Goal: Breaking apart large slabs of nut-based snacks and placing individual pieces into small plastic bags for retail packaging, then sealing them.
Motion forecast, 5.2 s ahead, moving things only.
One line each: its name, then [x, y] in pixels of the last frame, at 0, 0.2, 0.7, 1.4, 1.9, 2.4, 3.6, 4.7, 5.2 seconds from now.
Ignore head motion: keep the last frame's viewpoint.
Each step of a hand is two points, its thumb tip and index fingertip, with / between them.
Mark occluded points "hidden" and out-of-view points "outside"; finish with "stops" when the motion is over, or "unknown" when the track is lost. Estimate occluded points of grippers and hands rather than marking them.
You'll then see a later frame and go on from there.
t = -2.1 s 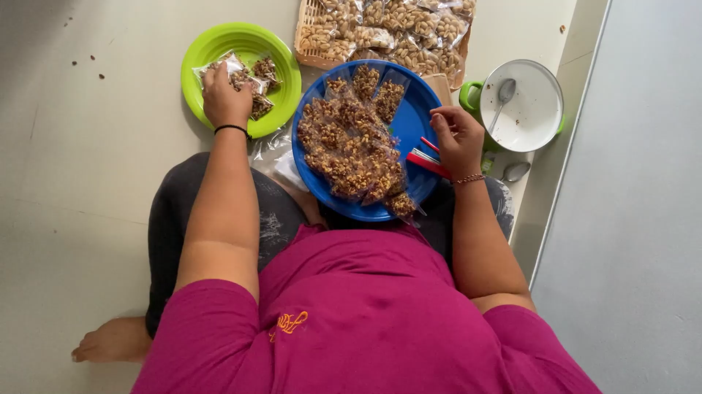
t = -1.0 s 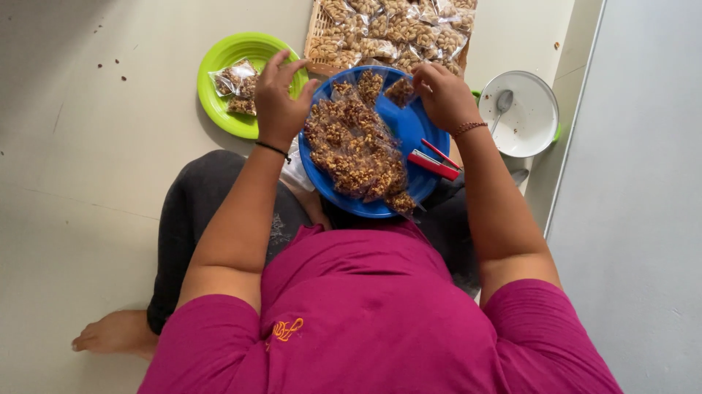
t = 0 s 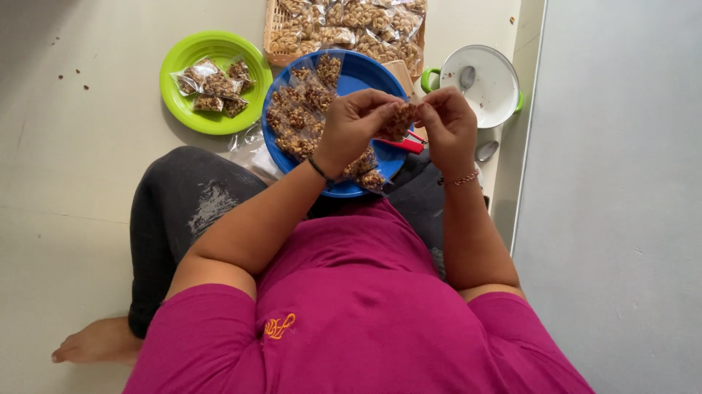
red stapler: [410, 142] [410, 142] [410, 142] [410, 142] [410, 142] [410, 142] [410, 142] [410, 142] [398, 135]
small clear bag of nut snack: [399, 120] [400, 120] [399, 124] [401, 135] [403, 143] [406, 148] [404, 112] [393, 105] [385, 92]
left hand: [394, 101]/[398, 96] [391, 97]/[396, 96] [398, 98]/[400, 98] [404, 104]/[406, 106] [412, 112]/[413, 105] [407, 118]/[415, 109] [413, 102]/[412, 102] [399, 76]/[401, 83] [394, 64]/[394, 69]
right hand: [425, 104]/[423, 102] [427, 106]/[425, 105] [426, 110]/[421, 111] [421, 110]/[419, 109] [422, 116]/[421, 111] [428, 123]/[425, 116] [435, 94]/[421, 94] [415, 91]/[414, 95] [395, 147]/[405, 119]

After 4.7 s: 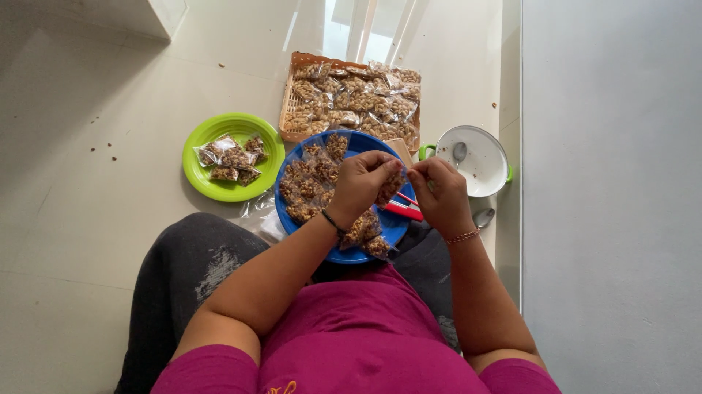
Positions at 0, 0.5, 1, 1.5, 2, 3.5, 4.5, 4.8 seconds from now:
red stapler: [404, 208] [395, 205] [432, 187] [428, 177] [413, 183] hidden [436, 171] [442, 159]
small clear bag of nut snack: [392, 183] [385, 171] [383, 169] [395, 177] [398, 184] [398, 175] [388, 180] [392, 186]
left hand: [396, 158]/[398, 164] [391, 148]/[391, 152] [391, 152]/[391, 156] [400, 164]/[399, 168] [405, 169]/[403, 176] [412, 189]/[402, 190] [394, 167]/[399, 164] [400, 172]/[404, 171]
right hand: [411, 171]/[410, 174] [393, 217]/[401, 191] [437, 181]/[418, 171] [437, 157]/[420, 172] [409, 167]/[415, 175] [406, 168]/[417, 175] [436, 162]/[428, 171] [413, 173]/[421, 158]

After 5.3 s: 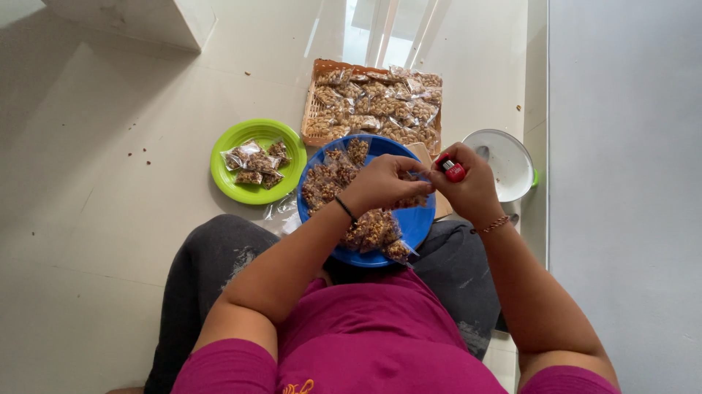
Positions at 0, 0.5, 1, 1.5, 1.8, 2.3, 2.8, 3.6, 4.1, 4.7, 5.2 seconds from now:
red stapler: [451, 169] [437, 186] [431, 193] [430, 194] [429, 194] hidden hidden hidden [410, 211] [420, 202] [420, 202]
small clear bag of nut snack: [414, 195] [405, 200] [405, 207] [411, 198] [413, 198] [417, 201] [412, 204] [398, 174] [403, 169] stops
left hand: [429, 187]/[431, 180] [418, 193]/[420, 194] [418, 196]/[416, 201] [435, 208]/[420, 206] [436, 208]/[422, 209] [437, 206]/[425, 216] [426, 203]/[413, 213] [397, 165]/[402, 158] [398, 160]/[401, 151] [410, 181]/[403, 175] [409, 176]/[406, 175]
right hand: [434, 172]/[438, 162] [441, 197]/[433, 177] [423, 184]/[433, 188] [415, 188]/[436, 190] [427, 181]/[432, 186] [419, 182]/[435, 193] [417, 186]/[431, 196] [400, 197]/[424, 195] [402, 200]/[417, 196] [408, 188]/[410, 176] [409, 183]/[414, 176]

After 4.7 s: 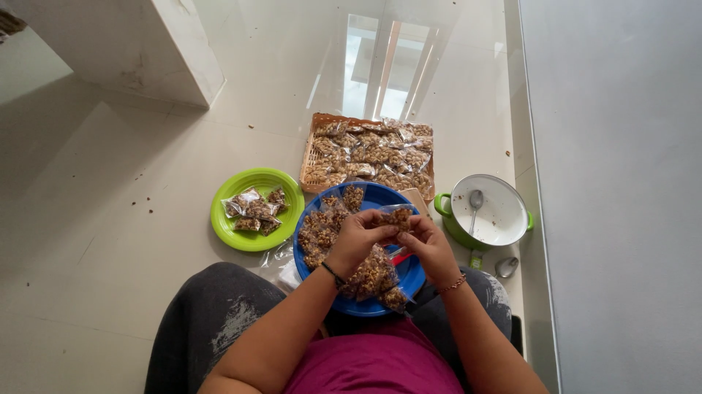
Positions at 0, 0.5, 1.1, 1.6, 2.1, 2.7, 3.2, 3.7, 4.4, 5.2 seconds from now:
small clear bag of nut snack: [398, 218] [399, 217] [399, 211] [408, 220] [403, 216] [401, 227] [329, 195] [257, 210] [259, 201] [260, 202]
small clear bag of nut snack: hidden hidden hidden hidden hidden hidden hidden hidden [393, 267] [399, 232]
left hand: [401, 228]/[393, 222] [399, 223]/[396, 222] [396, 212]/[399, 205] [402, 219]/[400, 216] [398, 219]/[394, 204] [402, 224]/[399, 219] [318, 188]/[317, 187] [251, 212]/[240, 213] [269, 201]/[243, 190] [419, 238]/[418, 223]
right hand: [399, 234]/[401, 222] [400, 229]/[404, 222] [395, 232]/[404, 220] [408, 230]/[412, 220] [413, 232]/[410, 220] [407, 224]/[408, 230] [395, 218]/[393, 219] [380, 243]/[382, 249] [405, 255]/[402, 256] [423, 234]/[419, 219]

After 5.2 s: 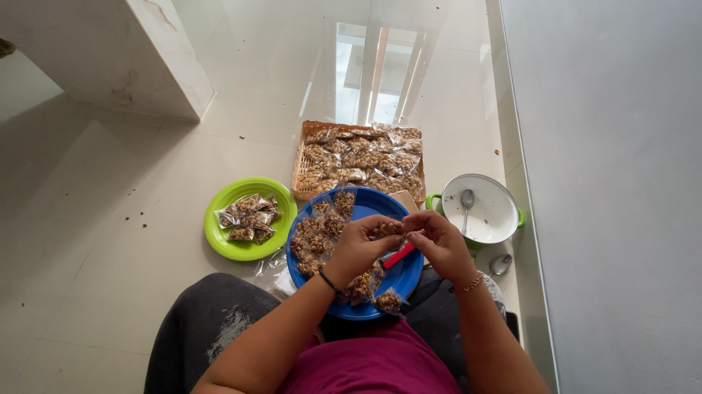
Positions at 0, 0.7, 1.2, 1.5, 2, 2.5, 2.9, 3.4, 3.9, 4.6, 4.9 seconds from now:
small clear bag of nut snack: [386, 233] [388, 245] [390, 247] [389, 248] [384, 248] [381, 253] [382, 251] [391, 258] [392, 259] [391, 260] [389, 250]
left hand: [405, 239]/[404, 223] [395, 227]/[395, 224] [395, 229]/[392, 227] [393, 232]/[385, 232] [390, 231]/[379, 237] [384, 229]/[380, 227] [383, 227]/[381, 231] [388, 232]/[386, 229] [387, 235]/[389, 231] [386, 237]/[385, 238] [387, 239]/[386, 242]
right hand: [410, 234]/[406, 220] [408, 230]/[405, 227] [407, 231]/[405, 229] [404, 233]/[402, 231] [394, 242]/[394, 222] [384, 232]/[387, 227] [392, 232]/[391, 226] [399, 235]/[398, 226] [405, 233]/[400, 230] [403, 233]/[395, 237] [417, 227]/[399, 219]

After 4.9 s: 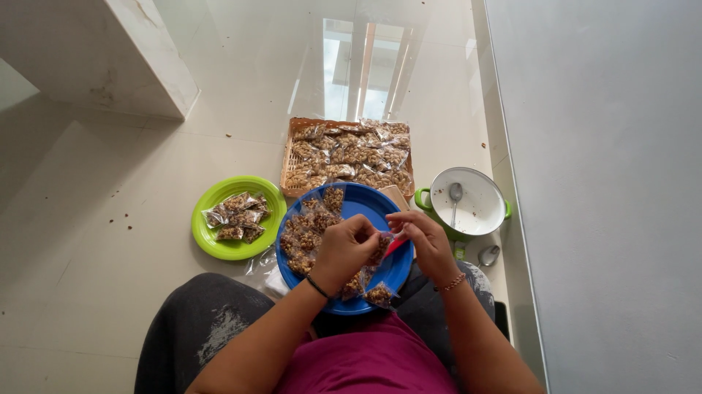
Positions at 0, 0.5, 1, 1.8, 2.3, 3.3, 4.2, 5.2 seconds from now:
red stapler: [395, 244] [395, 244] [395, 244] [405, 224] [397, 241] hidden [391, 248] [402, 227]
small clear bag of nut snack: [378, 247] [377, 248] [367, 245] [361, 238] [378, 240] [374, 250] stops
left hand: [376, 236]/[375, 239] [373, 234]/[378, 215] [371, 224]/[372, 226] [367, 228]/[367, 229] [384, 238]/[384, 238] [391, 270]/[381, 252] [378, 243]/[383, 241] [374, 231]/[381, 223]
right hand: [406, 223]/[388, 216] [388, 233]/[386, 233] [380, 228]/[382, 230] [402, 228]/[397, 216] [392, 228]/[403, 232] [378, 245]/[397, 250] [388, 232]/[402, 243] [385, 238]/[388, 226]

